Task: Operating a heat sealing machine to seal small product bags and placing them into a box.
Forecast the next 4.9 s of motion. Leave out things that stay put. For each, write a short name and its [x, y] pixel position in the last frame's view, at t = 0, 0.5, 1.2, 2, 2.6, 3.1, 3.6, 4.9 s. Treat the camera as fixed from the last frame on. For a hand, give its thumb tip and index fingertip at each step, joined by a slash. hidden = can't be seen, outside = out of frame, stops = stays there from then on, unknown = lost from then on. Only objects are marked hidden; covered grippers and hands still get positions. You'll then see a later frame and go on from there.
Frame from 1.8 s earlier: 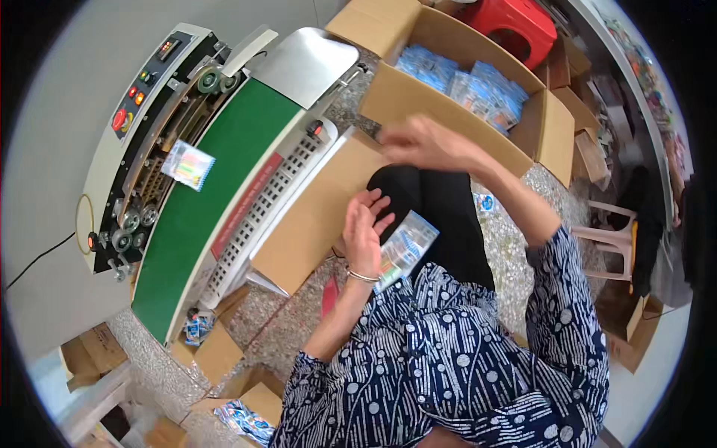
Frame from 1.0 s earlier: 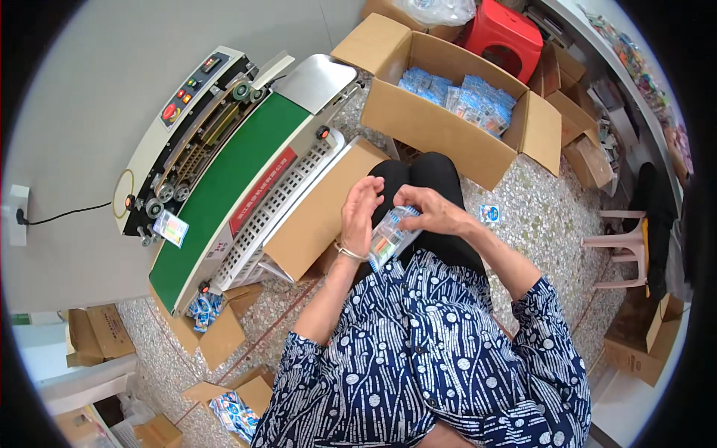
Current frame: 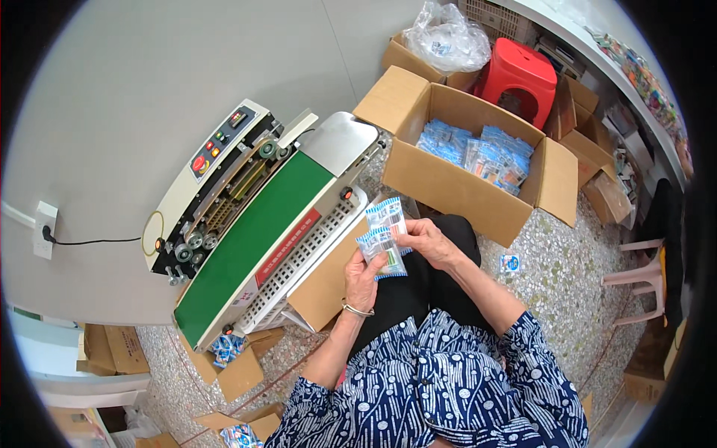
small blue-striped candle bag: [387, 217] [334, 164] [292, 155] [193, 249] [193, 249] [193, 249] hidden hidden
small blue-striped candle bag: [382, 253] [378, 265] [382, 266] [292, 163] [289, 146] [278, 164] [281, 183] hidden
left hand: [384, 255]/[381, 241] [381, 271]/[383, 258] [388, 274]/[391, 264] [297, 176]/[297, 166] [370, 259]/[363, 246] [384, 260]/[377, 246] [422, 205]/[425, 193] [483, 182]/[480, 154]
right hand: [393, 237]/[385, 235] [343, 168]/[345, 177] [297, 160]/[304, 164] [315, 180]/[315, 182] [305, 160]/[310, 162] [281, 184]/[291, 187] [476, 130]/[487, 136] [484, 211]/[498, 199]

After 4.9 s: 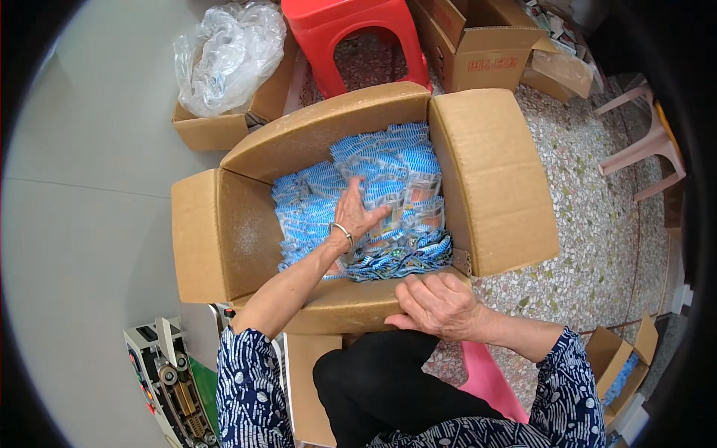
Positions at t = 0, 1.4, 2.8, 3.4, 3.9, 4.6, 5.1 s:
bunch of blue-striped candle bags: [379, 202] [289, 406] [296, 419] [268, 414] [230, 414] [231, 399] [259, 417]
small blue-striped candle bag: hidden [263, 394] [183, 357] [197, 391] stops
small blue-striped candle bag: hidden hidden hidden hidden hidden [202, 369] [187, 349]
left hand: [387, 211]/[359, 175] [286, 416]/[263, 386] [294, 428]/[276, 406] [269, 424]/[251, 403] [232, 412]/[218, 396] [224, 404]/[215, 389] [254, 422]/[243, 408]
right hand: [394, 316]/[407, 285] [282, 393]/[289, 390] [185, 347]/[197, 348] [184, 370]/[199, 360] [234, 427]/[229, 404] [210, 373]/[216, 367] [193, 352]/[200, 347]

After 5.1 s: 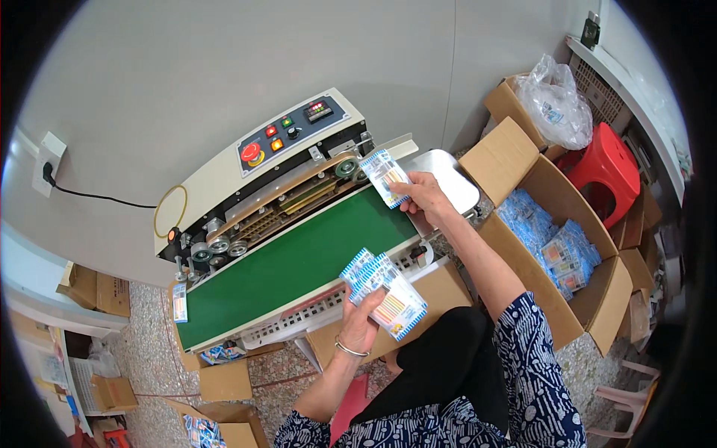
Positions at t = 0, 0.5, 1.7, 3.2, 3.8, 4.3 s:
bunch of blue-striped candle bags: [385, 293] [389, 291] [385, 244] [376, 273] [377, 253] [379, 249]
small blue-striped candle bag: [387, 177] [340, 208] [340, 208] hidden hidden hidden
small blue-striped candle bag: hidden hidden [403, 244] [349, 202] [270, 246] [270, 246]
left hand: [381, 293]/[369, 271] [386, 290]/[375, 268] [370, 232]/[369, 219] [371, 267]/[359, 249] [372, 245]/[358, 228] [375, 237]/[360, 220]
right hand: [390, 185]/[395, 191] [360, 194]/[378, 187] [408, 267]/[422, 236] [363, 191]/[373, 193] [411, 233]/[410, 238] [417, 224]/[415, 230]

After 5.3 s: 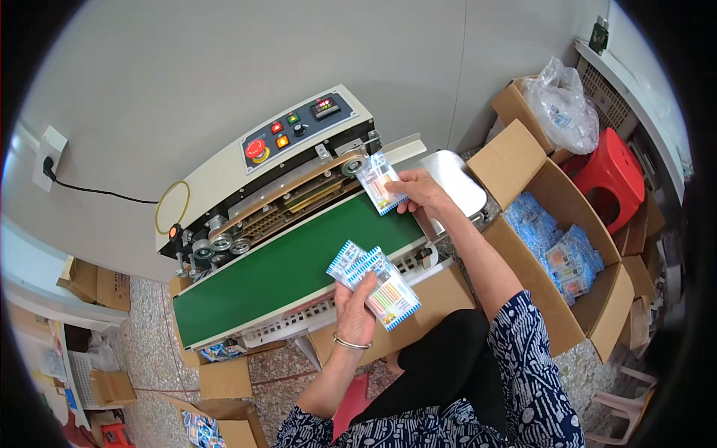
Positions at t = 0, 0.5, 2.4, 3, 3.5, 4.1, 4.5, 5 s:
bunch of blue-striped candle bags: [376, 286] [371, 255] [358, 238] [351, 272] [361, 260] [330, 239] [342, 258] [364, 247]
small blue-striped candle bag: [382, 183] [313, 219] [313, 219] hidden hidden hidden hidden hidden
small blue-striped candle bag: hidden hidden [404, 246] [387, 178] [346, 203] stops
small blue-striped candle bag: hidden hidden hidden [370, 275] [381, 265] [395, 199] [391, 176] [338, 205]
left hand: [372, 277]/[361, 257] [364, 244]/[351, 228] [352, 229]/[347, 219] [332, 260]/[329, 251] [343, 248]/[339, 236] [325, 231]/[321, 220] [335, 251]/[331, 240] [352, 236]/[355, 226]
right hand: [389, 182]/[390, 190] [397, 237]/[408, 238] [424, 246]/[415, 242] [397, 182]/[396, 185] [371, 188]/[384, 187] [403, 204]/[405, 213] [397, 180]/[400, 187] [380, 202]/[390, 201]

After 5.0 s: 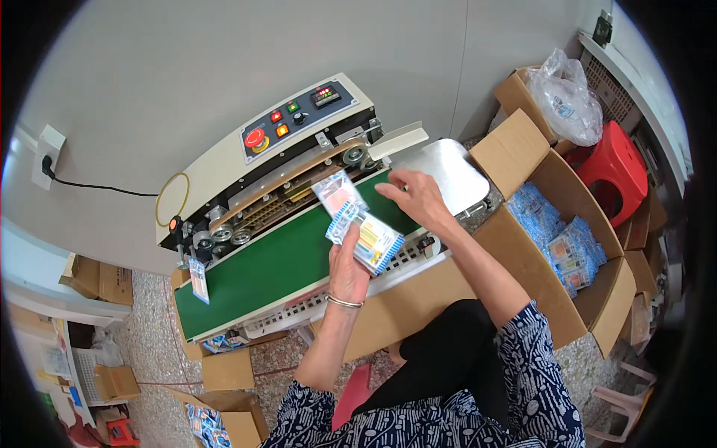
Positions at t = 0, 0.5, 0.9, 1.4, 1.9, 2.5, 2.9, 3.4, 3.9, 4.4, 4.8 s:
bunch of blue-striped candle bags: [365, 237] [375, 220] [370, 234] [383, 240] [390, 221] [380, 224] [382, 224] [364, 245] [377, 257] [376, 225] [397, 210]
small blue-striped candle bag: hidden [393, 207] [408, 158] [361, 185] [298, 222] [298, 222] [298, 222] [298, 222] hidden hidden hidden
small blue-striped candle bag: hidden hidden hidden hidden hidden [410, 207] [401, 210] [411, 164] [372, 179] [306, 213] [306, 213]
left hand: [354, 226]/[356, 216] [382, 220]/[374, 201] [372, 230]/[363, 215] [384, 236]/[376, 221] [384, 220]/[380, 202] [379, 220]/[372, 205] [384, 218]/[374, 202] [362, 234]/[354, 222] [375, 248]/[367, 235] [362, 212]/[364, 202] [382, 211]/[385, 202]
right hand: [382, 191]/[392, 190] [406, 214]/[409, 218] [417, 166]/[422, 173] [373, 187]/[379, 195] [405, 227]/[408, 232] [422, 208]/[415, 212] [416, 211]/[414, 221] [422, 167]/[421, 180] [379, 180]/[380, 191] [408, 206]/[408, 206] [409, 219]/[409, 225]

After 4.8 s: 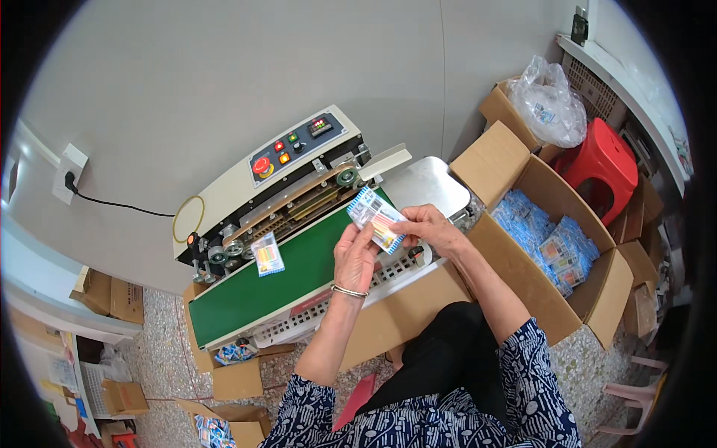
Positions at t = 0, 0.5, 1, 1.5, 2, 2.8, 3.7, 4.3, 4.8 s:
bunch of blue-striped candle bags: [378, 220] [387, 220] [416, 227] [425, 220] [403, 194] [376, 181] [362, 238] [362, 238] hidden
left hand: [368, 223]/[371, 215] [382, 217]/[377, 210] [399, 221]/[396, 216] [396, 216]/[391, 212] [367, 201]/[364, 200] [423, 325]/[424, 318] [430, 335]/[430, 324] [466, 350]/[471, 334] [466, 350]/[472, 334]
right hand: [392, 228]/[394, 234] [396, 231]/[394, 232] [412, 233]/[405, 231] [417, 233]/[410, 228] [401, 204]/[400, 208] [376, 192]/[378, 193] [341, 275]/[352, 268] [566, 224]/[568, 225] [551, 241]/[561, 224]

